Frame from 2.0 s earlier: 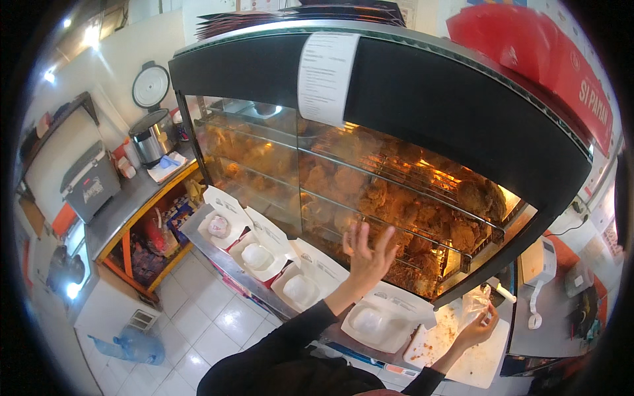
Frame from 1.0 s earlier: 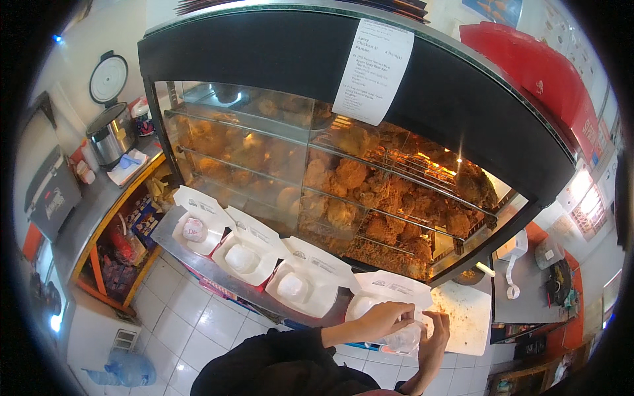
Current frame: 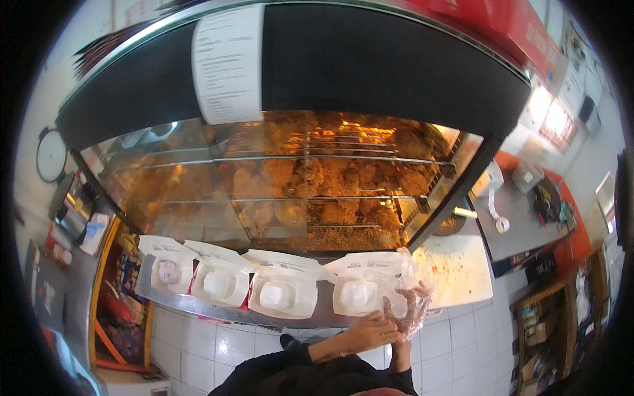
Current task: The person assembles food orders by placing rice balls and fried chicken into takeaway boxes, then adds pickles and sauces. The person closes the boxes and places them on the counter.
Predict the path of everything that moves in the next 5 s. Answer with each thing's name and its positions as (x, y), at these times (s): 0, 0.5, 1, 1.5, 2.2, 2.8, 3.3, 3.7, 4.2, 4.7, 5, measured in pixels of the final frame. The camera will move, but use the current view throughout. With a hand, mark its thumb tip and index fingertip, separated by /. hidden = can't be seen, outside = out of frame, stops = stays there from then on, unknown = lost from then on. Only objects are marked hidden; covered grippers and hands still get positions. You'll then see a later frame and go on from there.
fried chicken piece: hidden (413, 183) (412, 192) (390, 286) (380, 294) stops
clear plastic glove: (409, 302) (399, 297) (420, 221) (406, 308) (421, 206) (423, 202) (425, 203) (433, 204) (429, 202) (425, 199) (427, 198)
left hand: (391, 342)/(402, 337) (383, 355)/(390, 351) (346, 327)/(347, 323) (339, 313)/(340, 310) (319, 310)/(319, 307) (278, 301)/(279, 298) (270, 293)/(272, 289) (276, 301)/(278, 298) (277, 303)/(278, 301) (252, 290)/(254, 287) (213, 123)/(211, 111)
right hand: (383, 302)/(399, 289) (380, 275)/(397, 244) (406, 194)/(418, 178) (383, 290)/(391, 272) (415, 178)/(427, 165) (415, 175)/(435, 164) (419, 177)/(435, 165) (424, 179)/(435, 167) (418, 177)/(435, 161) (420, 177)/(422, 154) (422, 176)/(418, 156)

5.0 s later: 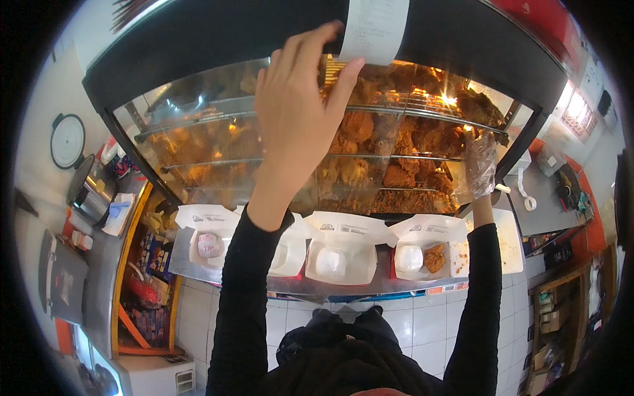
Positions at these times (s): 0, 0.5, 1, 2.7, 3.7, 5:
fried chicken piece: hidden hidden hidden (373, 251) (356, 259) (356, 259)
white paper receipt: (376, 22) (373, 36) (376, 42) (375, 50) (356, 38) hidden
clear plastic glove: (479, 166) (477, 172) (481, 176) (399, 273) (433, 219) (317, 274)
left hand: (348, 60)/(340, 50) (350, 65)/(351, 69) (346, 66)/(351, 72) (351, 66)/(358, 73) (365, 77)/(333, 48) (211, 228)/(213, 223)
right hand: (474, 146)/(473, 127) (470, 153)/(476, 135) (472, 155)/(480, 141) (375, 265)/(368, 252) (411, 197)/(416, 188) (297, 253)/(304, 236)

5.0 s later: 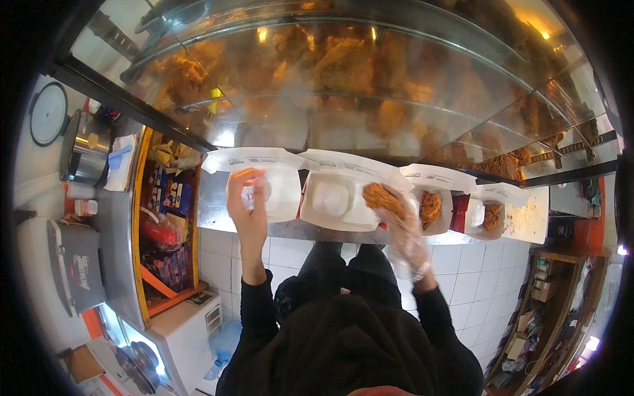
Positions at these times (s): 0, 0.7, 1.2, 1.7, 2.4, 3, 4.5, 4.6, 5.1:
fried chicken piece: (382, 200) (354, 189) (359, 207) stops
fried chicken piece: hidden hidden hidden hidden (325, 220) (284, 194) stops
sliding glass door: (376, 89) (376, 89) (376, 89) (376, 89) (376, 89) (376, 89) (493, 105) (499, 107) (515, 122)
clear plastic glove: (406, 238) (369, 225) (413, 243) (474, 140) (371, 232) (443, 243) hidden hidden hidden
left hand: (263, 183)/(264, 174) (327, 214)/(332, 192) (319, 215)/(315, 184) (330, 213)/(329, 185) (254, 216)/(246, 200) (254, 205)/(229, 193) (570, 163)/(588, 156) (571, 170)/(590, 165) unknown
right hand: (384, 211)/(387, 187) (354, 201)/(370, 180) (388, 219)/(407, 186) (465, 123)/(476, 124) (340, 235)/(336, 196) (428, 244)/(436, 186) (507, 166)/(510, 157) (504, 170)/(508, 161) (504, 163)/(500, 153)

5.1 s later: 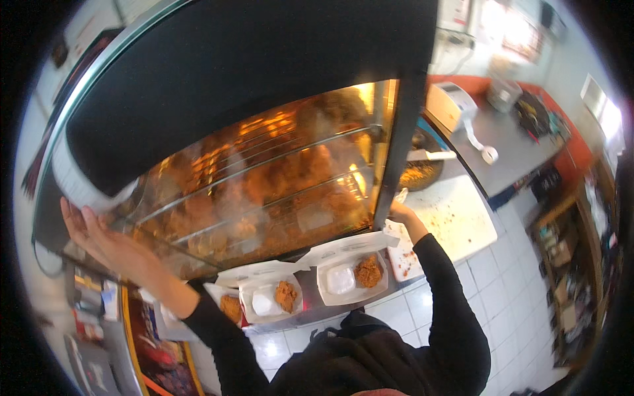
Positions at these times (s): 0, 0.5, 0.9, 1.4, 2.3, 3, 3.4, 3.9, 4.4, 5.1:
red and white takeaway box: (352, 274) (352, 274) (352, 274) (352, 274) (352, 274) (355, 279) (392, 295) (505, 294) (541, 258) (548, 185)
red and white takeaway box: (271, 297) (271, 297) (271, 297) (271, 297) (271, 297) (291, 296) (314, 305) (474, 291) (524, 224) (523, 137)
fried chicken piece: (368, 272) (368, 272) (368, 272) (368, 272) (368, 272) (372, 277) (406, 294) (507, 298) (542, 266) (548, 194)
fried chicken piece: (285, 296) (285, 296) (285, 296) (285, 296) (285, 296) (309, 292) (333, 302) (477, 298) (521, 232) (522, 140)
white paper receipt: (79, 178) (72, 215) (166, 316) (211, 302) (240, 311) (265, 293) (275, 294) (424, 272) (480, 201) (505, 157)
clear plastic glove: hidden (395, 177) (380, 177) stops
white-handled knife: (421, 155) (421, 155) (421, 155) (408, 161) (439, 217) stops
left hand: (93, 222)/(79, 199) (83, 243)/(65, 214) (152, 311)/(132, 301) (197, 311)/(187, 296) (258, 314)/(244, 313) (265, 302)/(259, 294) (271, 301)/(269, 292) (421, 271)/(422, 264) (484, 211)/(477, 207) (502, 138)/(496, 137)
right hand: (379, 203)/(373, 196) (374, 193)/(366, 183) (371, 183)/(365, 184) (448, 166)/(443, 155) (417, 251)/(422, 247) (397, 260)/(397, 262) (437, 283)/(435, 288) (526, 296)/(520, 301) (555, 269)/(551, 272) (558, 190)/(555, 194)

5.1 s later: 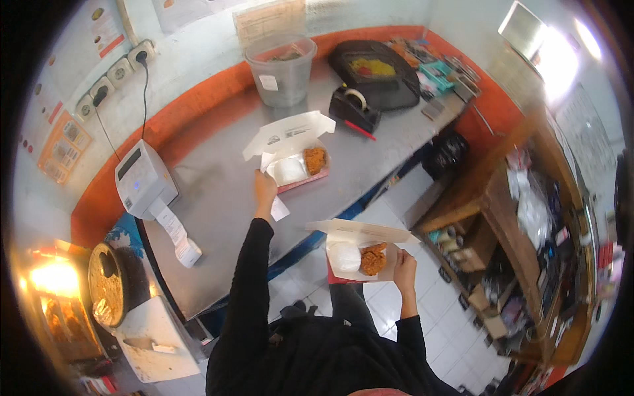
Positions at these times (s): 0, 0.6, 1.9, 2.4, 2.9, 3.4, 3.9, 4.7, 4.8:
red and white takeaway box: (359, 257) (331, 149) stops
red and white takeaway box: (298, 164) (315, 114) stops
red and white takeaway box: (107, 383) (107, 383) (107, 383) (107, 383) (111, 380) (115, 388) outside (305, 375) (324, 357)
red and white takeaway box: (99, 385) (99, 385) (99, 385) (99, 385) (104, 378) (107, 385) (140, 384) (227, 238) (258, 208)
fried chicken piece: (373, 259) (340, 146) stops
fried chicken piece: (315, 159) (327, 119) stops
fried chicken piece: (108, 385) (108, 385) (108, 385) (108, 385) (113, 380) (117, 388) outside (317, 378) (336, 361)
fried chicken piece: (102, 383) (102, 383) (102, 383) (102, 383) (110, 375) (110, 380) (149, 383) (245, 237) (276, 206)
white paper receipt: (276, 203) (249, 302) outside outside (107, 389) (121, 395) outside (196, 288) (199, 274)
left hand: (265, 172)/(260, 170) (246, 282)/(245, 278) outside outside (104, 388)/(104, 389) (103, 390)/(102, 388) (123, 392)/(123, 387) (196, 256)/(199, 250) (212, 224)/(213, 221)
right hand: (401, 251)/(397, 254) (350, 131)/(353, 129) (174, 393)/(163, 387) (120, 392)/(117, 386) (119, 376)/(115, 367) (124, 383)/(122, 379) outside (353, 384)/(351, 376) (365, 363)/(362, 355)

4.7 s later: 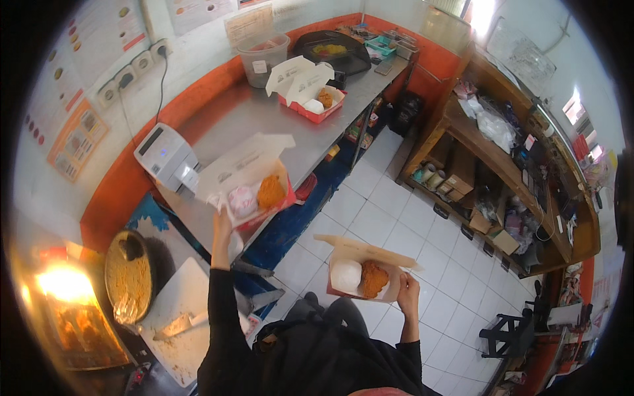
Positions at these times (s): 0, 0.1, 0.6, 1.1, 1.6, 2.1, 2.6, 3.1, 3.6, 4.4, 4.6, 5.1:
red and white takeaway box: (362, 277) (373, 251) (315, 135) (304, 113) stops
red and white takeaway box: (255, 195) (276, 168) (258, 134) (272, 107) stops
fried chicken piece: (373, 279) (384, 253) (323, 138) (307, 115) stops
fried chicken piece: (270, 192) (291, 164) (269, 130) (279, 108) (279, 108) (279, 108) (279, 108) (279, 108) (279, 108) (279, 108) (279, 108) hidden
white paper receipt: (233, 243) (235, 229) (245, 171) (290, 96) (365, 102) (363, 96) stops
smartphone: (384, 66) (384, 66) (384, 66) (384, 66) (384, 66) (384, 66) (393, 68) (401, 68) stops
black mesh food cover: (331, 52) (331, 52) (331, 52) (331, 52) (331, 52) (331, 52) (331, 52) (331, 52) (331, 52) (344, 60) (347, 56) (330, 20)
left hand: (233, 203)/(233, 204) (244, 177)/(242, 179) (237, 149)/(241, 154) (302, 96)/(293, 94) (363, 102)/(358, 101) (362, 104)/(352, 97) (371, 91)/(361, 90) (354, 85)/(354, 90) (354, 88)/(354, 91) (355, 85)/(356, 85) (356, 77)/(358, 77) (346, 6)/(350, 8)
right hand: (408, 277)/(403, 274) (409, 251)/(404, 249) (333, 133)/(331, 132) (354, 93)/(356, 88) (346, 86)/(343, 75) (347, 90)/(346, 79) (385, 78)/(401, 72) (398, 75)/(402, 64) (400, 74)/(406, 68) (409, 74)/(409, 70) (409, 72)/(408, 66) (397, 62)/(398, 62)

